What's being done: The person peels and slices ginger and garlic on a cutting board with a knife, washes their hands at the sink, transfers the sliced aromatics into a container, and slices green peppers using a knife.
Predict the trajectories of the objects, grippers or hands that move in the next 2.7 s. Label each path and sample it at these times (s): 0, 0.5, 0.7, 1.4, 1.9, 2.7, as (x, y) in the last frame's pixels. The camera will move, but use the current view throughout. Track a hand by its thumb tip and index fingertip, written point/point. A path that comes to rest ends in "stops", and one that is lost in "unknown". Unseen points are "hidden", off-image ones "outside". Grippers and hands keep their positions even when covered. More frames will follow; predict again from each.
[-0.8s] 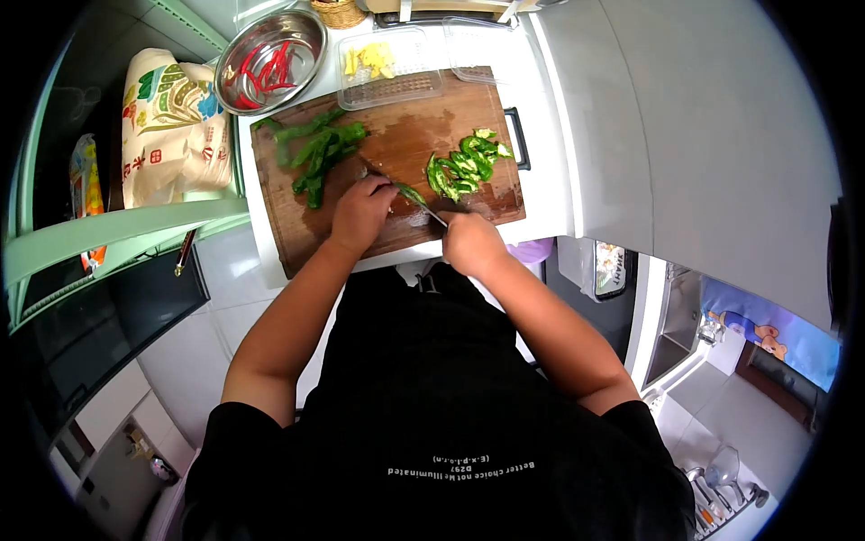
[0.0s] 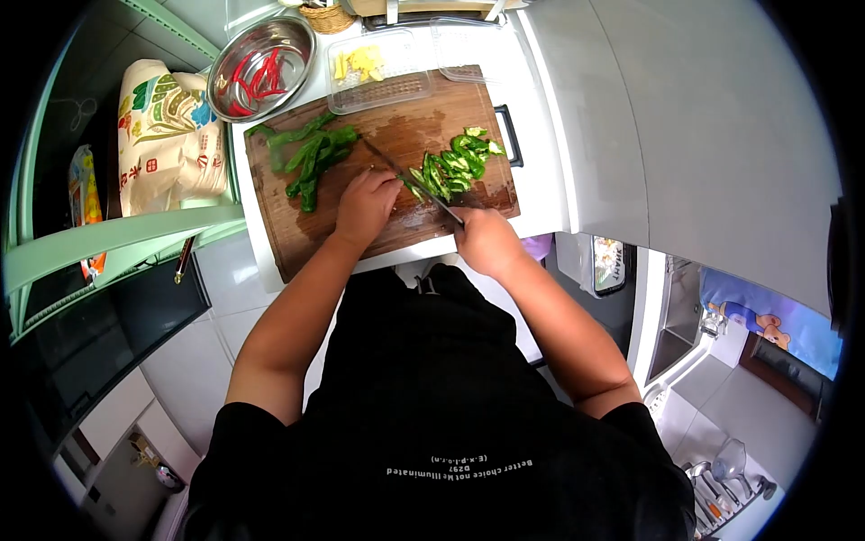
dark kitchen cleaver: (411, 180) (406, 182) (436, 153) (420, 190) (433, 169) (436, 175)
green pepper piece: (404, 180) (401, 179) (425, 177) (425, 177) hidden hidden
short green pepper piece: (262, 133) (262, 133) (262, 133) (280, 137) (384, 183) (401, 182)
left hand: (397, 192)/(397, 185) (393, 202)/(398, 188) (407, 198)/(410, 183) (288, 145)/(281, 136) (366, 181)/(369, 178) (393, 194)/(397, 175)
right hand: (462, 228)/(453, 219) (454, 220)/(452, 215) (467, 214)/(466, 209) (462, 236)/(462, 237) (464, 223)/(465, 222) (466, 228)/(466, 225)

